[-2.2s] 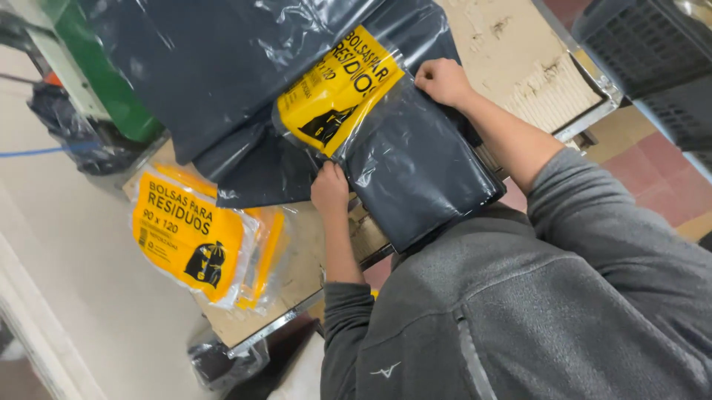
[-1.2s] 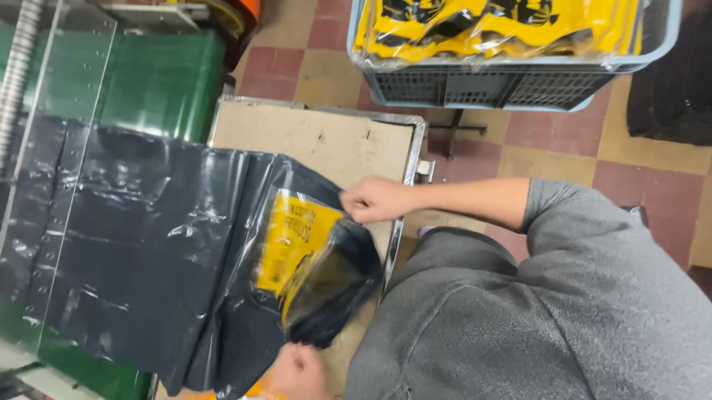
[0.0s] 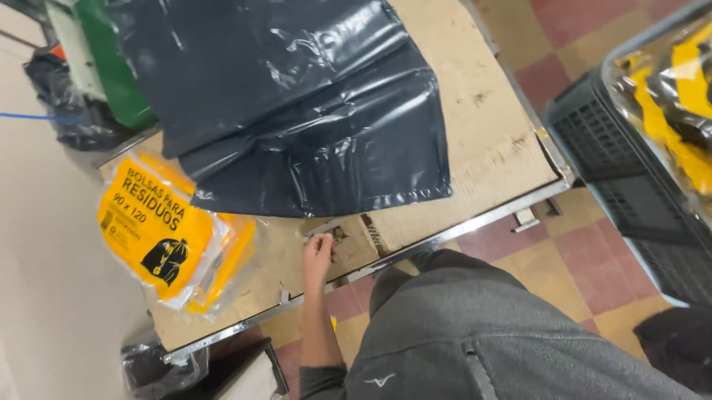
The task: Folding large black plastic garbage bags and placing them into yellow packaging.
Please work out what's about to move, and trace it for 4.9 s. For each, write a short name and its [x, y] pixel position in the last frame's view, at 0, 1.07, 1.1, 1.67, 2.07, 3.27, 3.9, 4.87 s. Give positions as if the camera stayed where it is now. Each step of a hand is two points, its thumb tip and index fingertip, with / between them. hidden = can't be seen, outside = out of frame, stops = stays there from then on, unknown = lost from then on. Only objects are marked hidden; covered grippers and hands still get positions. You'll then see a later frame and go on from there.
black garbage bags: [295, 89] [268, 76] [268, 81] [356, 198] [335, 169] [334, 120] [339, 144] [342, 153]
left hand: [331, 234]/[335, 240] [289, 202]/[318, 199] [287, 201]/[318, 194] [280, 324]/[290, 299] [194, 266]/[214, 258] [280, 184]/[258, 176] [251, 122]/[264, 112] [197, 168]/[188, 162]
right hand: [621, 187]/[639, 141] [365, 82]/[364, 83] [369, 75]/[366, 77] [551, 137]/[535, 129] unknown

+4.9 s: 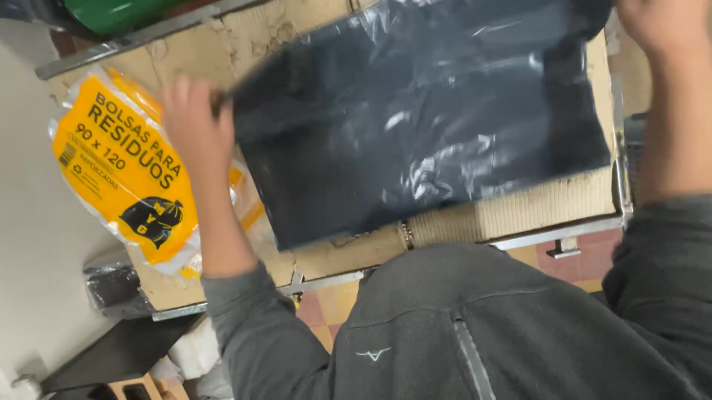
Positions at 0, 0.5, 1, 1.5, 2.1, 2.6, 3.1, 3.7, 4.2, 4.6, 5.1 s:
black garbage bags: [423, 122] [432, 135] [438, 146] [463, 132] [518, 118] [497, 165] [473, 164] [388, 221] [343, 248] [425, 195] [641, 151]
yellow printed plastic package: [125, 167] [125, 167] [125, 167] [125, 167] [125, 167] [125, 167] [125, 167] [179, 212] [199, 246] [333, 166] [442, 51]
left hand: [234, 111]/[224, 102] [356, 199]/[347, 176] [333, 176]/[299, 153] [403, 213]/[397, 208] [423, 133]/[412, 136] [491, 118]/[476, 103] [283, 225]/[282, 221] [242, 223]/[241, 220] [290, 267]/[291, 261] [365, 230]/[366, 223] [452, 142]/[448, 138]

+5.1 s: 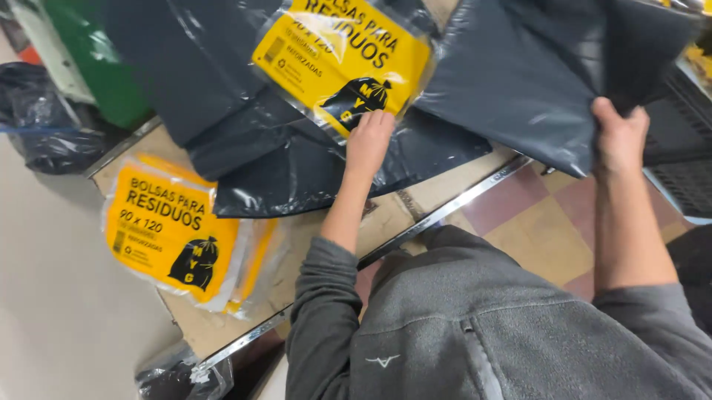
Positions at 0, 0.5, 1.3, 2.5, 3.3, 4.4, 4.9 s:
black garbage bags: [545, 78] [510, 169] [479, 134] [461, 161] [457, 150] outside outside
yellow printed plastic package: [343, 58] [371, 58] [357, 57] [377, 51] [369, 54] [668, 24] outside
left hand: [392, 128]/[387, 126] [410, 113]/[403, 112] [374, 142]/[371, 144] [374, 152]/[371, 156] [371, 152]/[367, 155] [519, 108]/[516, 85] outside
right hand: [591, 102]/[596, 89] [581, 170]/[574, 168] [533, 189]/[523, 186] [490, 71]/[490, 75] [456, 65]/[457, 62] outside outside

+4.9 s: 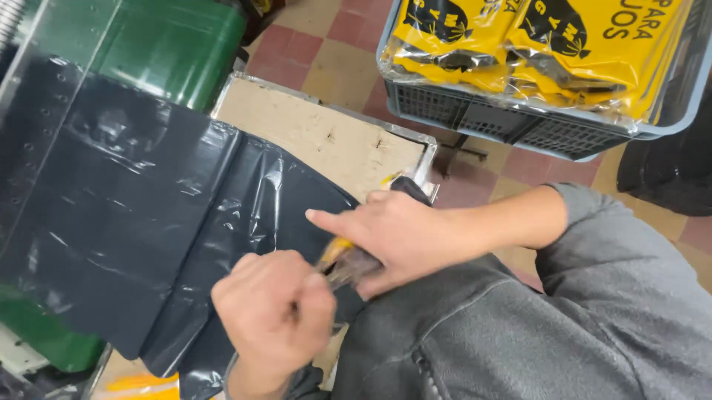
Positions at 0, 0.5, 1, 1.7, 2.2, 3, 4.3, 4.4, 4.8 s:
yellow printed plastic package: [343, 253] [408, 38] hidden hidden hidden hidden [336, 254] stops
black garbage bags: [139, 211] [139, 211] [139, 211] [139, 211] [139, 211] [188, 337] [386, 335] [357, 365] outside
left hand: [312, 261]/[302, 288] [258, 333]/[270, 340] outside [45, 395]/outside unknown
right hand: [364, 291]/[314, 216] [431, 1]/outside [284, 254]/[267, 239] [266, 280]/[251, 257] [253, 293]/[229, 274] [281, 195]/[286, 180] [461, 107]/[428, 112] unknown

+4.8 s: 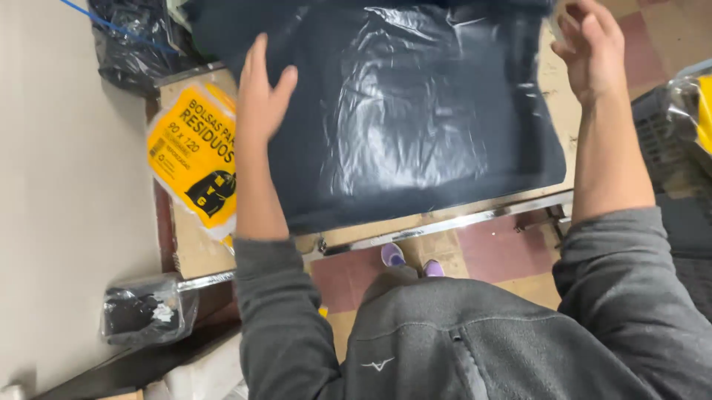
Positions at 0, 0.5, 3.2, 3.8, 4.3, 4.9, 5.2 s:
black garbage bags: [400, 111] [384, 78] [413, 118] [398, 145] [399, 156] [409, 162] [430, 165]
left hand: [289, 79]/[260, 45] [278, 194]/[272, 202] [261, 158]/[262, 151] [366, 189]/[358, 156] [363, 159]/[356, 140] [296, 225]/[298, 211] [380, 189]/[379, 190]
right hand: [586, 27]/[575, 16] [545, 150]/[556, 161] [520, 163]/[529, 159] [375, 183]/[385, 149] [355, 144]/[370, 120] [357, 228]/[359, 184] [383, 230]/[380, 223]

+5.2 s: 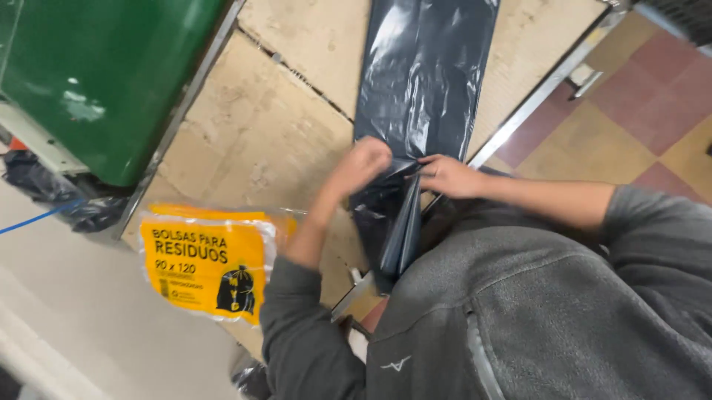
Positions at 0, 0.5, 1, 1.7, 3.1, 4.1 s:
black garbage bags: [417, 106] [437, 48] [444, 93] [506, 47] [526, 126] [470, 86]
yellow printed plastic package: [206, 267] [206, 267] [206, 267] [260, 264] [291, 74] [316, 122]
left hand: [387, 158]/[386, 156] [369, 98]/[360, 103] [400, 33]/[388, 37] [320, 252]/[310, 258] [376, 103]/[365, 98] [371, 174]/[352, 165]
right hand: [418, 186]/[410, 180] [457, 135]/[454, 132] [501, 66]/[516, 52] outside [612, 107]/[604, 91] [546, 64]/[541, 56]

